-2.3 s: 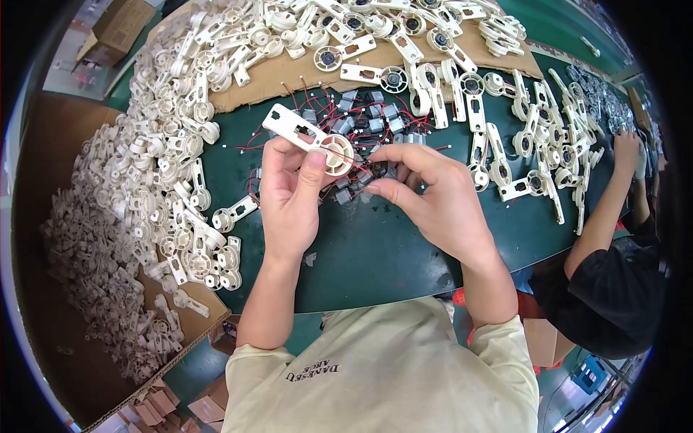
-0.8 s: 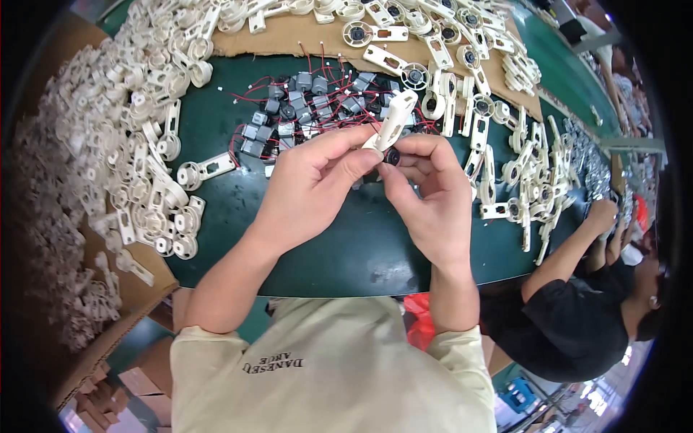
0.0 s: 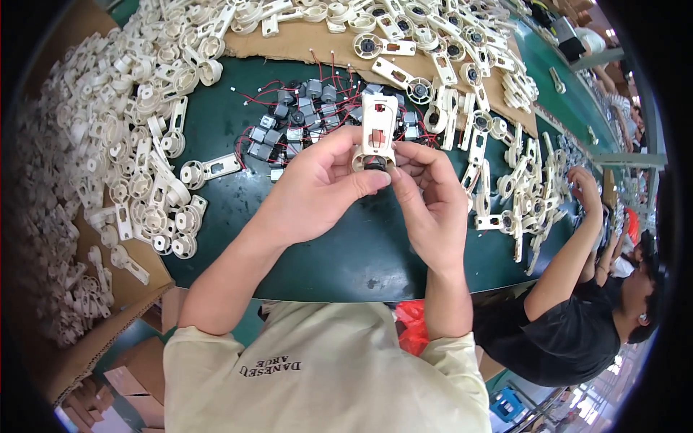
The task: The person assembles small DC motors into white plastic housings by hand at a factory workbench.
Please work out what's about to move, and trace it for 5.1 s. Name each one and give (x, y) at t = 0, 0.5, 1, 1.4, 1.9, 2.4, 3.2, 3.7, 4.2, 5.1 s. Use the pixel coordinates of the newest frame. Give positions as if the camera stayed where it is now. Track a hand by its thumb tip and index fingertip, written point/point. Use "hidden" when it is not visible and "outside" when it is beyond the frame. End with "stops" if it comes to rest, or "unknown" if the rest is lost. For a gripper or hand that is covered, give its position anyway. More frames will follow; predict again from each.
left hand: (380, 180)/(387, 143) (368, 165)/(370, 138) (367, 158)/(362, 135) (367, 177)/(367, 144) (365, 175)/(369, 147) (378, 191)/(371, 159) (363, 158)/(367, 121) (351, 148)/(356, 120) (293, 7)/outside (307, 55)/(269, 57)
right hand: (391, 173)/(398, 147) (388, 173)/(397, 148) (385, 173)/(392, 147) (382, 166)/(382, 148) (382, 171)/(380, 144) (384, 169)/(389, 147) (418, 318)/(426, 266) (455, 147)/(453, 132) (422, 160)/(421, 144) (432, 130)/(427, 130)

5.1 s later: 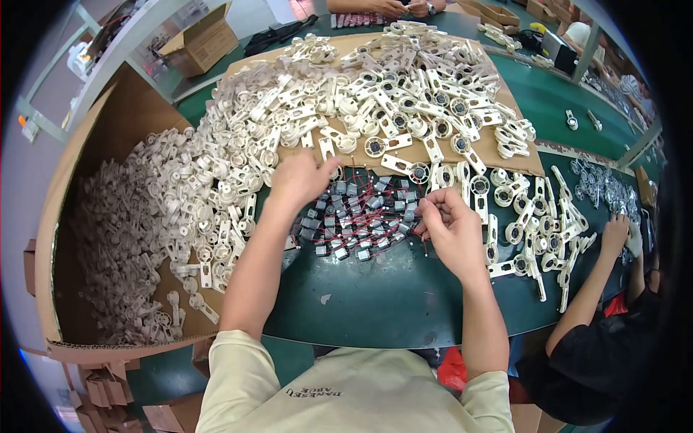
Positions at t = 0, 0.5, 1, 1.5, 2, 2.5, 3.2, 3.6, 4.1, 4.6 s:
white plastic housing: (328, 155) (336, 187) (377, 213) (362, 206) (360, 203) (379, 206) (377, 206) (378, 213) stops
small DC motor with wires: hidden (421, 237) (407, 247) (398, 237) (395, 234) (394, 225) (378, 226) (379, 231) stops
left hand: (336, 162)/(311, 165) (335, 204)/(350, 185) (373, 241)/(374, 214) (362, 224)/(363, 207) (359, 217)/(361, 202) (378, 234)/(380, 214) (383, 233)/(386, 206) (378, 230)/(386, 212) (383, 242)/(383, 214) (386, 239)/(384, 216)
right hand: (423, 204)/(422, 204) (398, 229)/(402, 228) (385, 238)/(387, 234) (380, 246)/(387, 229) (388, 246)/(392, 227) (392, 236)/(394, 218) (400, 244)/(399, 229) (394, 236)/(396, 220) (392, 237)/(395, 223) (396, 237)/(400, 226)

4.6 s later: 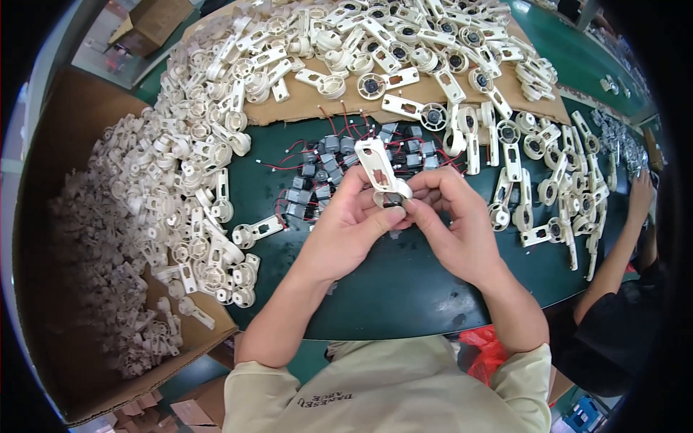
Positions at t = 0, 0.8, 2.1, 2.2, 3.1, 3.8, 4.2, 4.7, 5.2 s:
white plastic housing: (322, 82) (322, 82) (322, 82) (322, 82) (303, 71) (318, 171) (353, 170) (375, 193) (367, 189)
left hand: (396, 208)/(390, 176) (388, 204)/(380, 173) (393, 218)/(391, 181) (398, 219)/(391, 184) (331, 82)/(309, 75) (341, 196)/(338, 163) (344, 192)/(361, 160) (379, 219)/(375, 182) (382, 220)/(368, 182)
right hand: (410, 204)/(413, 189) (406, 205)/(409, 190) (403, 208)/(405, 180) (402, 208)/(404, 179) (484, 137)/(488, 122) (431, 194)/(436, 209) (409, 205)/(406, 199) (410, 199)/(418, 197) (406, 206)/(427, 206)

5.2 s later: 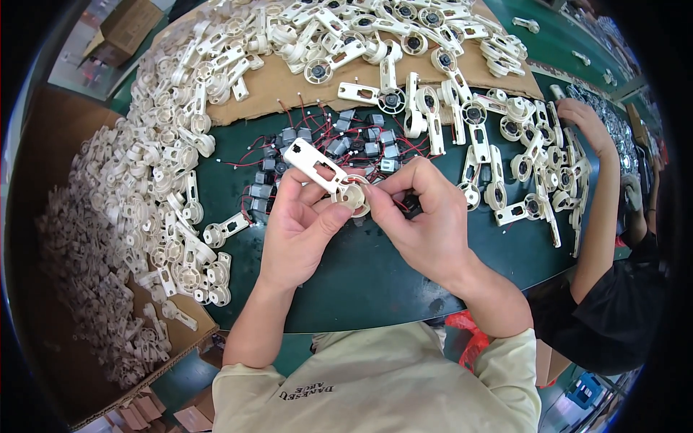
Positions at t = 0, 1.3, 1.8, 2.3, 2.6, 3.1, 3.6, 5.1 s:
white plastic housing: (327, 178) (320, 177) (325, 175) (327, 166) (308, 190) (327, 176) (349, 166) (514, 106)
small DC motor with wires: (410, 202) (376, 195) (362, 191) (361, 189) (352, 183) (341, 201) (362, 192) hidden
left hand: (344, 207)/(329, 170) (329, 190)/(311, 164) (344, 204)/(343, 181) (348, 198)/(347, 171) (344, 206)/(343, 172) (348, 203)/(342, 176) (361, 206)/(353, 169) (306, 159)/(309, 135)
right hand: (368, 192)/(390, 190) (369, 212)/(370, 185) (361, 208)/(364, 175) (367, 202)/(370, 170) (374, 191)/(364, 171) (368, 199)/(363, 178) (368, 188)/(363, 169) (513, 109)/(524, 97)

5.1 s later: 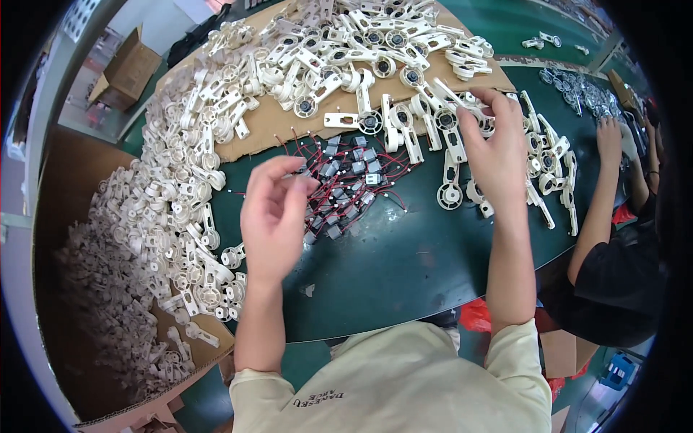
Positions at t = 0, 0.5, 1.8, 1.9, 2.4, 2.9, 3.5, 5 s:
white housing with fitted motor: (354, 121) (354, 121) (386, 102) (404, 91) hidden hidden hidden hidden
white plastic housing: hidden hidden hidden hidden hidden hidden (276, 143) (309, 181)
small DC motor with wires: hidden hidden hidden hidden hidden hidden (400, 164) (370, 205)
left hand: (298, 183)/(298, 163) (306, 117)/(293, 100) (362, 109)/(385, 91) (381, 107)/(397, 80) (403, 134)/(385, 119) (377, 78)/(377, 71) (276, 152)/(265, 149) (321, 198)/(313, 179)
right hand: (471, 107)/(480, 93) (376, 198)/(361, 185) (365, 206)/(363, 191) (363, 208)/(362, 192) (365, 208)/(362, 189) (365, 200)/(369, 187) (385, 166)/(395, 153) (365, 213)/(365, 195)

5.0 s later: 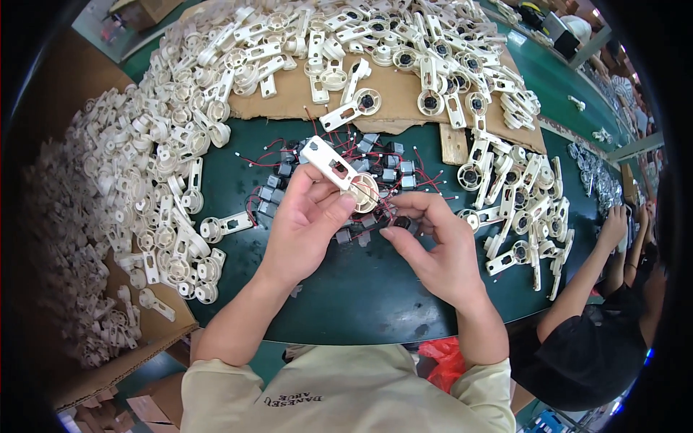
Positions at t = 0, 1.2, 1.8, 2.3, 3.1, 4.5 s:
white plastic housing: (340, 174) (348, 176) (416, 173) (433, 169) (433, 169) (415, 166)
left hand: (350, 199)/(345, 173) (358, 207)/(343, 165) (400, 242)/(398, 202) unknown
right hand: (391, 230)/(398, 211) (399, 236)/(404, 211) (402, 240)/(410, 211) (416, 212)/(424, 186) (460, 171)/(466, 152) (417, 214)/(436, 195)

